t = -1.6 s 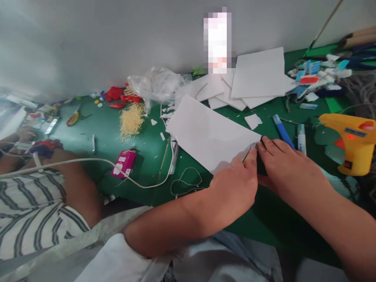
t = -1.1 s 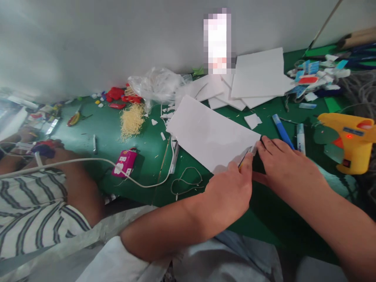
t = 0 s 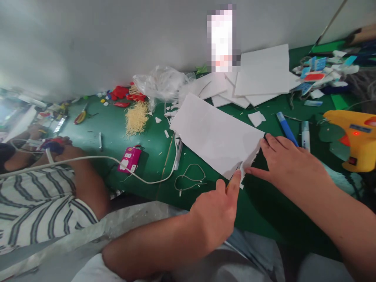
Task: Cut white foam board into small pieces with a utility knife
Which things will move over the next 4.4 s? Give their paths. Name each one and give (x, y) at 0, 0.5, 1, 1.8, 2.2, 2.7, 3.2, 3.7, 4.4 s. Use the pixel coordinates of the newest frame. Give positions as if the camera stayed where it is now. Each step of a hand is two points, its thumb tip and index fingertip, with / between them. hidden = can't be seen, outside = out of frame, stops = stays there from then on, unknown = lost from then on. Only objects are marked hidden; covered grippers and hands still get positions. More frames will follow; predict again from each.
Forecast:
large white foam board: (216, 136) (216, 136) (216, 136) (216, 136) (216, 136) (216, 136) (207, 128) (241, 119) (220, 104)
yellow utility knife: (235, 172) (230, 179) (227, 185) (191, 195) (195, 181) stops
left hand: (222, 210)/(236, 176) (210, 220)/(227, 183) (205, 226)/(220, 191) (183, 202)/(199, 178) (189, 183)/(198, 167) (184, 155)/(189, 147) (203, 133)/(196, 143) (215, 130)/(213, 134) (213, 130)/(208, 138)
right hand: (247, 161)/(258, 140) (245, 162)/(257, 140) (245, 162)/(259, 140) (245, 155)/(256, 136) (247, 152)/(256, 132) (259, 137)/(261, 129) (264, 132)/(261, 129) (264, 142)/(261, 143) (254, 145)/(252, 146)

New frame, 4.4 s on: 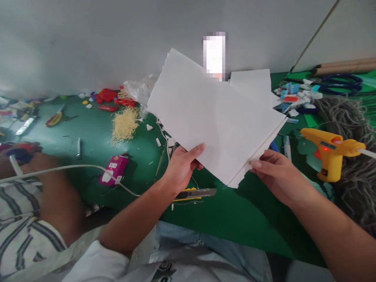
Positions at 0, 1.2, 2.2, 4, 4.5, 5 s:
large white foam board: (216, 119) (219, 123) (218, 123) (244, 137) (259, 110) (254, 115)
yellow utility knife: (193, 194) (193, 194) (193, 194) hidden (199, 190) (195, 174)
left hand: (209, 144)/(203, 150) (225, 164)/(220, 161) (223, 166)/(219, 158) (226, 182)/(225, 160) (192, 190)/(195, 192) (195, 176)/(200, 173)
right hand: (248, 160)/(245, 159) (237, 180)/(226, 172) (244, 173)/(242, 180) (246, 154)/(240, 151) (262, 140)/(277, 166) (259, 147)/(264, 156)

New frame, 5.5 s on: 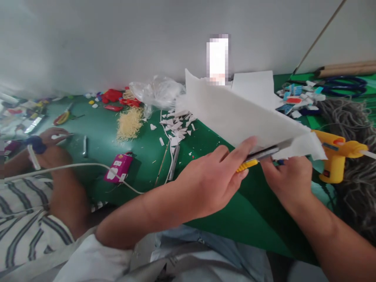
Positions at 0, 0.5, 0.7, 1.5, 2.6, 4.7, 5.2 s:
large white foam board: (247, 118) (242, 120) (241, 120) (244, 119) hidden (250, 123) (248, 130)
yellow utility knife: (256, 159) (270, 158) (270, 158) (281, 147) (286, 143) (260, 161) (203, 152)
left hand: (239, 171)/(252, 142) (254, 174)/(279, 153) (251, 174)/(282, 151) (246, 177)/(273, 148) (250, 176)/(277, 147) (230, 185)/(252, 162) (209, 142)/(209, 143)
right hand: (260, 150)/(266, 163) (260, 152)/(263, 165) (259, 152)/(263, 165) (262, 155)/(275, 166) unknown

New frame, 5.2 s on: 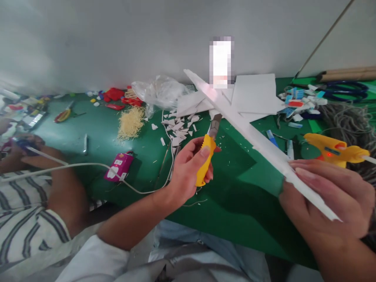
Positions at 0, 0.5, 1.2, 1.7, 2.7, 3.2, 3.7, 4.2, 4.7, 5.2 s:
large white foam board: (250, 132) (248, 140) (220, 115) (221, 117) (226, 129) (266, 107) (268, 120) (225, 128) (246, 160) (263, 163)
yellow utility knife: (207, 153) (190, 171) (184, 151) (184, 152) (182, 150) (172, 141) (183, 145) (169, 134) (182, 144) (195, 146)
left hand: (212, 144)/(212, 144) (205, 160)/(200, 159) (199, 139)/(189, 149) (197, 142)/(189, 151) (197, 145)/(188, 148) (185, 130)/(183, 135) (198, 136)/(189, 141) (179, 129)/(174, 121) (187, 148)/(187, 137) (191, 153)/(197, 141)

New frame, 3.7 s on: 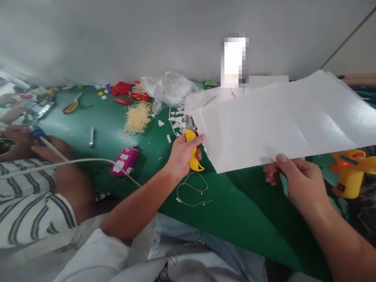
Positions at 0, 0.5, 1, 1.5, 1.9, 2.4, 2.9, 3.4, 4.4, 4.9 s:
large white foam board: (282, 124) (235, 130) (254, 164) (271, 168) stops
yellow utility knife: (192, 144) (176, 132) (188, 143) (202, 145) (205, 147) (208, 143) (206, 145) (207, 147) (201, 163) (198, 170)
left hand: (208, 136)/(197, 140) (188, 128)/(182, 119) (194, 147)/(194, 136) (198, 152)/(204, 140) (202, 155)/(207, 142) (202, 160)/(206, 146) (201, 168)/(206, 148) (201, 166)/(206, 147) (192, 192)/(199, 167) (187, 199)/(195, 175)
right hand: (275, 152)/(268, 172) (244, 184)/(240, 183) (226, 184)/(216, 164) (234, 176)/(227, 162) (234, 176)/(228, 162) (234, 174)/(228, 161) (231, 176)/(228, 162) (215, 168)/(216, 147) stops

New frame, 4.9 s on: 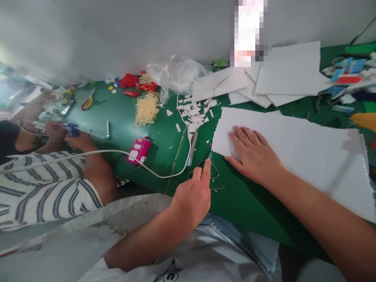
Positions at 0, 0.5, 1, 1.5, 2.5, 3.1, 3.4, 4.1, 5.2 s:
large white foam board: (291, 154) (291, 154) (293, 151) (289, 143) (300, 154) (290, 149) (277, 142) (275, 53) (208, 108)
yellow utility knife: (209, 157) (209, 173) (204, 180) stops
narrow white foam strip: hidden (225, 122) (225, 122) (224, 115) (196, 97) (189, 95) (189, 95) (189, 95) hidden
left hand: (199, 186)/(206, 162) (207, 186)/(211, 162) (223, 119)/(215, 113) (226, 120)/(225, 123) (206, 112)/(203, 115) (217, 109)/(215, 119) (226, 123)/(223, 124) (227, 118)/(216, 115) (195, 108)/(191, 115)
right hand: (227, 154)/(229, 133) (229, 152)/(233, 133) (233, 151)/(234, 131) (240, 150)/(237, 128) (251, 151)/(246, 126) (245, 151)/(237, 129) (234, 156)/(229, 130) (233, 155)/(233, 141) (273, 131)/(281, 139)

